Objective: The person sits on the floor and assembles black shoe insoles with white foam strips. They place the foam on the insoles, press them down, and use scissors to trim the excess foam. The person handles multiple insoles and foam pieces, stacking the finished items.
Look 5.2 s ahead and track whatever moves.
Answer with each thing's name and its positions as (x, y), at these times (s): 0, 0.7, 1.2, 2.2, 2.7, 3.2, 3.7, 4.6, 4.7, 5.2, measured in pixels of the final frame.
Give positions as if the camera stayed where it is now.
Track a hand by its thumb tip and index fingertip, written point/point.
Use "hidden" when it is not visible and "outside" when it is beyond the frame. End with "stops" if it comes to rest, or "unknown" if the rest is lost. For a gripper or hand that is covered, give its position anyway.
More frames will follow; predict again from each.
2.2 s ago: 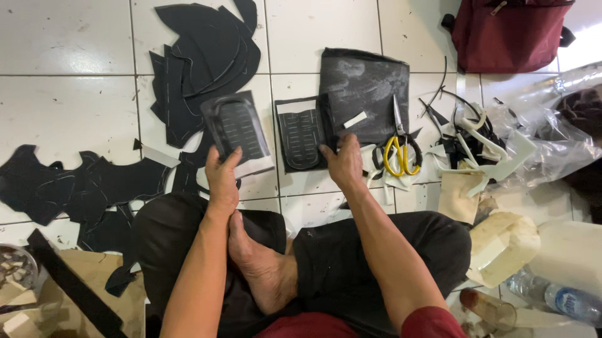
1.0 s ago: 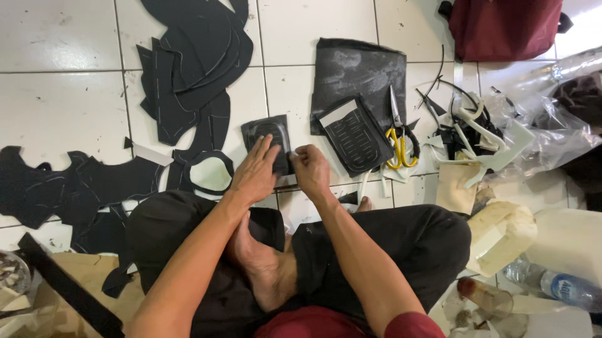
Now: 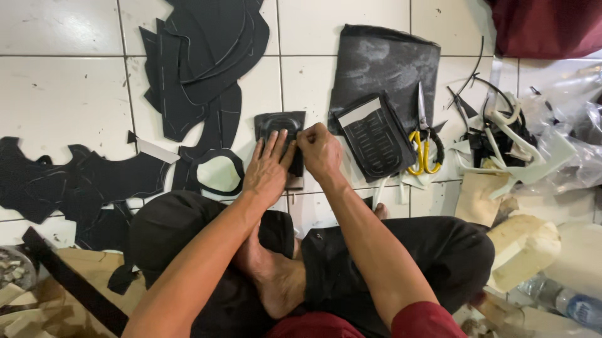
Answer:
left hand: (290, 177)/(295, 144) (292, 176)/(294, 141) (285, 185)/(296, 157) (287, 182)/(297, 174) (290, 177)/(296, 170) (289, 185)/(302, 171) (288, 161)/(288, 155) (287, 165)/(292, 152) stops
right hand: (299, 136)/(304, 138) (297, 128)/(303, 132) (305, 142)/(311, 146) (312, 169)/(316, 168) (308, 162)/(312, 162) (307, 146)/(311, 147) (307, 164)/(312, 166) (306, 166)/(310, 166) (305, 168)/(309, 167) (306, 158)/(311, 157)

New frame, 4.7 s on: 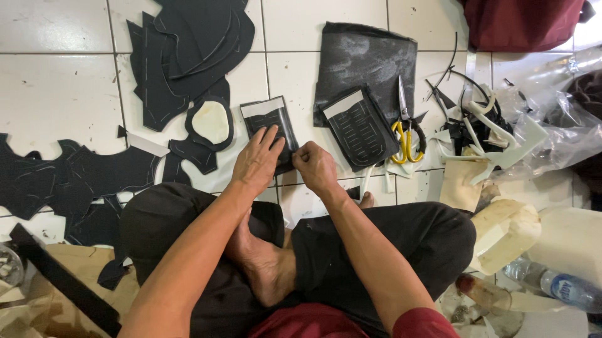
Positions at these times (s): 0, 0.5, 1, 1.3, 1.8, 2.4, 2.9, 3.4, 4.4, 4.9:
black insole with white foam strip: (270, 135) (270, 136) (270, 136) (271, 137) (273, 147) (275, 149) (274, 149) (275, 152) (265, 157) (264, 155)
left hand: (274, 157)/(282, 142) (276, 158)/(283, 142) (276, 159)/(282, 144) (279, 159)/(283, 144) (270, 163)/(283, 132) (274, 169)/(285, 135) (274, 171)/(284, 135) (278, 177)/(279, 128) (284, 163)/(290, 157) (285, 163)/(284, 162)
right hand: (293, 158)/(297, 158) (294, 148)/(298, 148) (290, 150)/(295, 148) (286, 134)/(291, 135) (290, 153)/(294, 155) (290, 136)/(296, 139) (291, 130)/(297, 132) (293, 136)/(292, 129) (302, 161)/(305, 163) (300, 145)/(304, 148)

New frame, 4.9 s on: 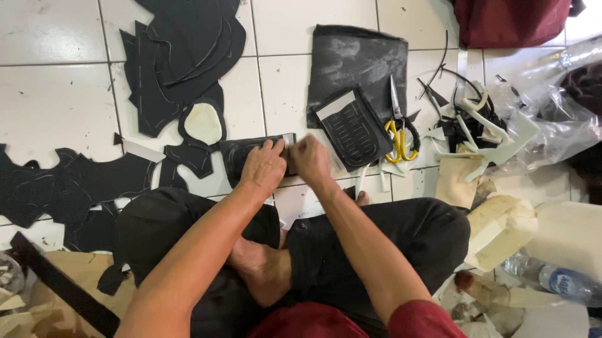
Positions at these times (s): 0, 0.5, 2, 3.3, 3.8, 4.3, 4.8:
black insole with white foam strip: (259, 158) (259, 158) (279, 137) (272, 149) stops
left hand: (279, 165)/(278, 164) (279, 165)/(277, 167) (278, 159)/(287, 147) (277, 158)/(282, 145) stops
right hand: (294, 147)/(298, 150) (298, 141)/(300, 146) (299, 159)/(301, 159) (290, 144)/(293, 145) (290, 133)/(293, 134) (287, 126)/(293, 127) (281, 118)/(285, 118)

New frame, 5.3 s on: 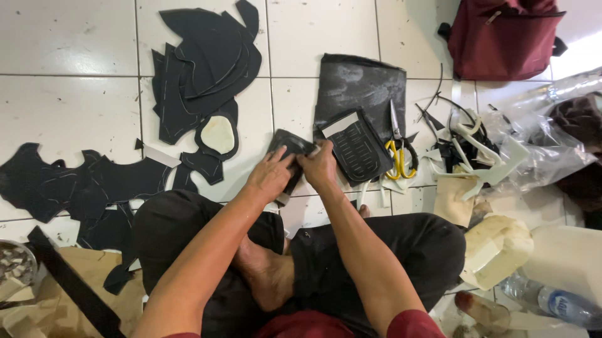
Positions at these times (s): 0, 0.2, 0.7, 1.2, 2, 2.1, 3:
black insole with white foam strip: (284, 165) (281, 167) (276, 172) (294, 192) (314, 226) (314, 224) (317, 234)
left hand: (287, 180)/(291, 173) (289, 180)/(289, 178) (313, 229)/(313, 218) (305, 210)/(304, 202) (298, 223)/(298, 231) (299, 223)/(295, 228) (304, 222)/(306, 231)
right hand: (296, 157)/(317, 146) (301, 164)/(309, 165) (304, 163)/(311, 165) (318, 230)/(328, 215) (332, 231)/(333, 232) (331, 230)/(333, 232) (343, 218)/(338, 226)

